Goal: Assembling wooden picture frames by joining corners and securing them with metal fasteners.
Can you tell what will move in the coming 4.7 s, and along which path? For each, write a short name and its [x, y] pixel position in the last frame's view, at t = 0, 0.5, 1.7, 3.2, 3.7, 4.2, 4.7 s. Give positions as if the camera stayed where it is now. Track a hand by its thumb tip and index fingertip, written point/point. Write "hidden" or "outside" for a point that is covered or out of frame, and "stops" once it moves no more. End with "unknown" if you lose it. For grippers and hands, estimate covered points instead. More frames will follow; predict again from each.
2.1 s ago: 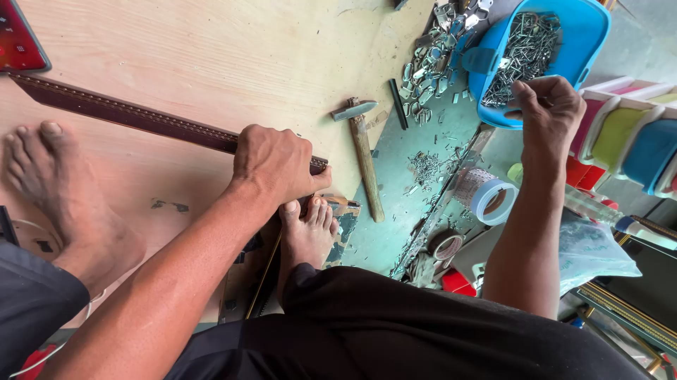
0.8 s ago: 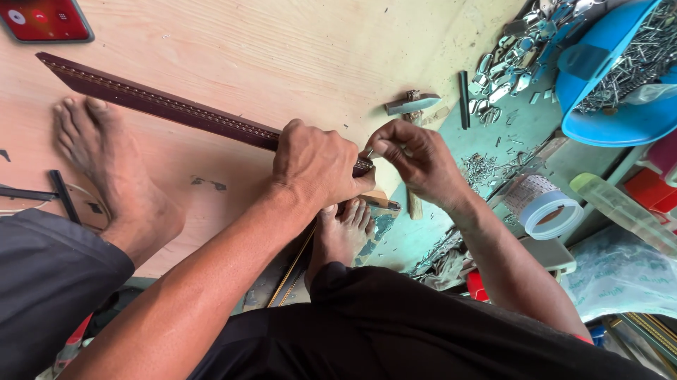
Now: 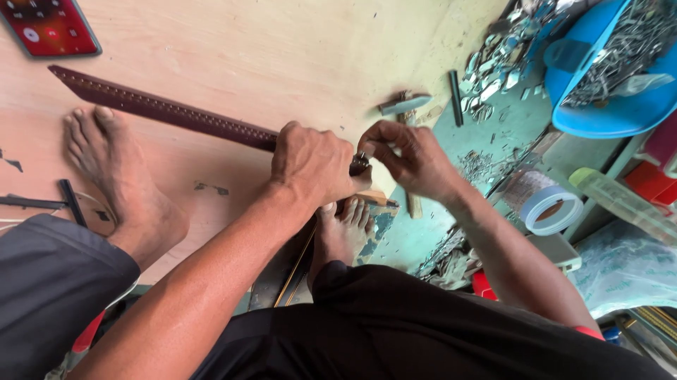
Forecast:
wooden-handled hammer: [409, 148] [409, 148] [419, 158] [413, 176] [428, 187] stops
short brown frame moulding: [207, 122] [208, 122] [199, 119] [207, 120] [199, 110] [137, 98] [252, 6]
long brown frame moulding: [300, 264] [300, 264] [300, 264] [300, 264] [300, 264] [305, 232] [289, 208]
left hand: [372, 188]/[321, 174] [367, 169]/[324, 170] [367, 176]/[330, 174] [337, 188]/[322, 146] [344, 151]/[331, 153] [327, 148]/[316, 140] outside
right hand: [365, 146]/[365, 148] [398, 177]/[422, 154] [468, 191]/[464, 175] [412, 203]/[416, 189] [418, 200]/[428, 181] [367, 176]/[372, 151] [277, 214]/[277, 189]

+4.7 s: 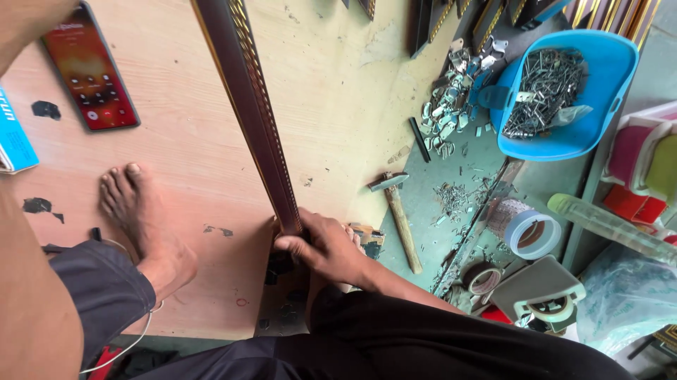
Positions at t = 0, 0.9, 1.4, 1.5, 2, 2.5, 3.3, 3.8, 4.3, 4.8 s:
long brown frame moulding: hidden outside outside outside outside outside outside outside outside [525, 205]
left hand: [261, 45]/outside [298, 199]/[278, 130] [296, 201]/[278, 130] [297, 202]/[278, 130] [299, 203]/[276, 133] [298, 205]/[278, 132] outside outside unknown
right hand: [278, 249]/[278, 232] outside [376, 10]/outside [358, 17]/outside outside outside outside [384, 3]/outside [464, 7]/outside [586, 132]/[557, 122]

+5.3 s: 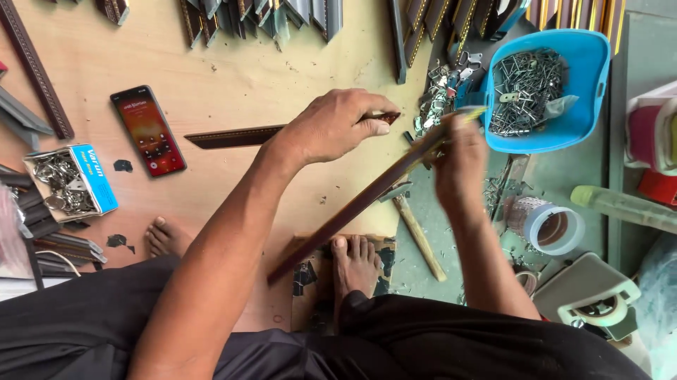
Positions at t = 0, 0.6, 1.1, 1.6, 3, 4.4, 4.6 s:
short brown frame moulding: [288, 131] [258, 178] [259, 189] [252, 187] [252, 189] [244, 189] [243, 189]
long brown frame moulding: [376, 192] [331, 262] [331, 264] [324, 262] [318, 278] stops
left hand: [388, 129]/[396, 112] [347, 190]/[350, 179] [345, 206]/[343, 197] [342, 206]/[338, 200] [354, 207]/[319, 207] [357, 204]/[319, 213] [357, 205]/[320, 213]
right hand: [460, 119]/[444, 123] [338, 220]/[340, 218] [341, 221]/[346, 212] [354, 189]/[349, 192] [353, 192]/[349, 200] [512, 114]/[517, 109] [516, 116]/[519, 98]

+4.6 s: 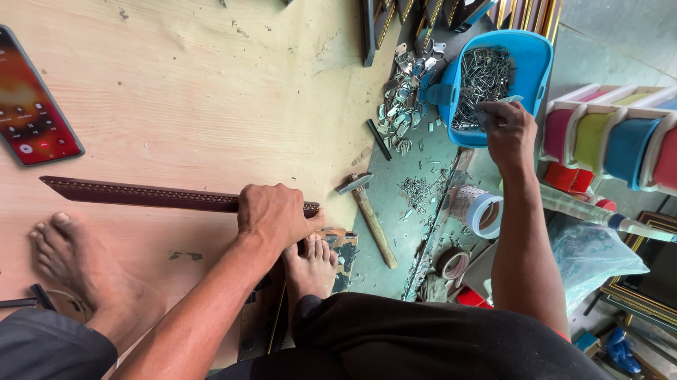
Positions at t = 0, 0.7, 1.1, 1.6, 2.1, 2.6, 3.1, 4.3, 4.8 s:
wooden-handled hammer: [370, 217] [370, 217] [370, 217] [370, 217] [370, 217] [370, 217] [370, 217] [387, 156] [376, 212]
short brown frame moulding: [180, 198] [183, 204] [185, 206] [186, 208] [185, 208] [191, 206] [191, 204] [188, 215] [198, 227]
left hand: [324, 212]/[281, 222] [322, 215]/[278, 228] [325, 215]/[284, 226] [334, 230]/[284, 226] [334, 230]/[287, 226] [339, 230]/[284, 228] [327, 212]/[290, 221] [329, 225]/[298, 227] [334, 229]/[301, 237]
right hand: [481, 118]/[485, 100] [482, 122]/[477, 113] [410, 140]/[412, 115] [314, 192]/[313, 198] [311, 195]/[312, 198] [314, 197]/[305, 172] [345, 202]/[344, 164] [412, 208]/[397, 181] [444, 204]/[433, 192]

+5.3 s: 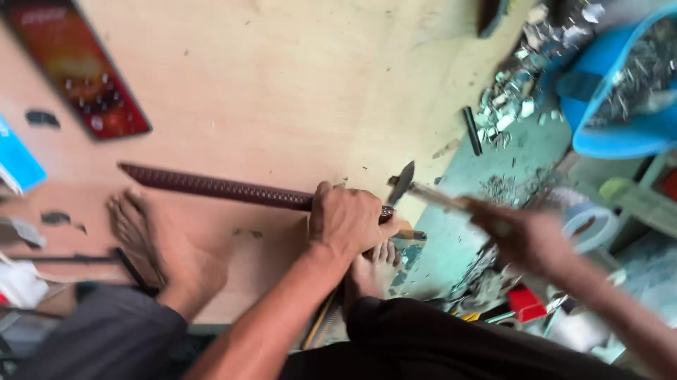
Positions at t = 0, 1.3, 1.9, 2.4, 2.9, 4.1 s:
wooden-handled hammer: [444, 201] [454, 224] [467, 236] stops
short brown frame moulding: [254, 193] [257, 172] [269, 63] outside hidden hidden
long brown frame moulding: [328, 301] [328, 301] [329, 267] hidden hidden hidden
left hand: [403, 228]/[357, 228] [366, 216]/[363, 204] unknown
right hand: [473, 233]/[464, 202] [452, 247]/[462, 227] [332, 264]/[338, 212] [603, 28]/outside outside [429, 139]/[397, 119]

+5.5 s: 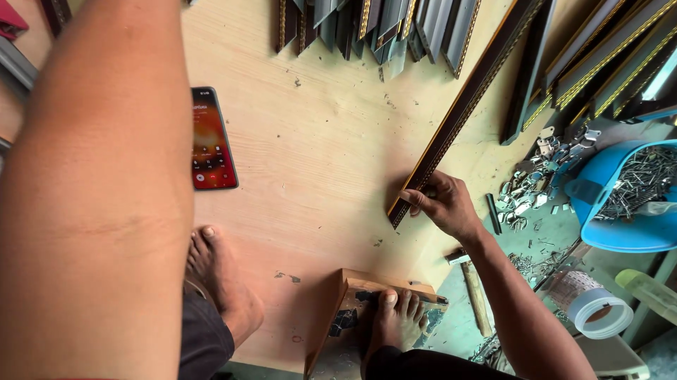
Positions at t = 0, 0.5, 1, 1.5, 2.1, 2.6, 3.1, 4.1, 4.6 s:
long brown frame moulding: [465, 106] [470, 119] [446, 171] [398, 277] [381, 326] [377, 324] [367, 331] [366, 335] [360, 341]
short brown frame moulding: hidden hidden [398, 188] [536, 185] [324, 230] [317, 231] [313, 232] stops
right hand: [404, 194]/[407, 192] [407, 203]/[406, 196] [406, 237]/[398, 218] [421, 255]/[412, 249] [415, 273]/[405, 259] [394, 289]/[393, 269] [418, 266]/[405, 258] [416, 263]/[409, 264] [416, 261]/[408, 263]

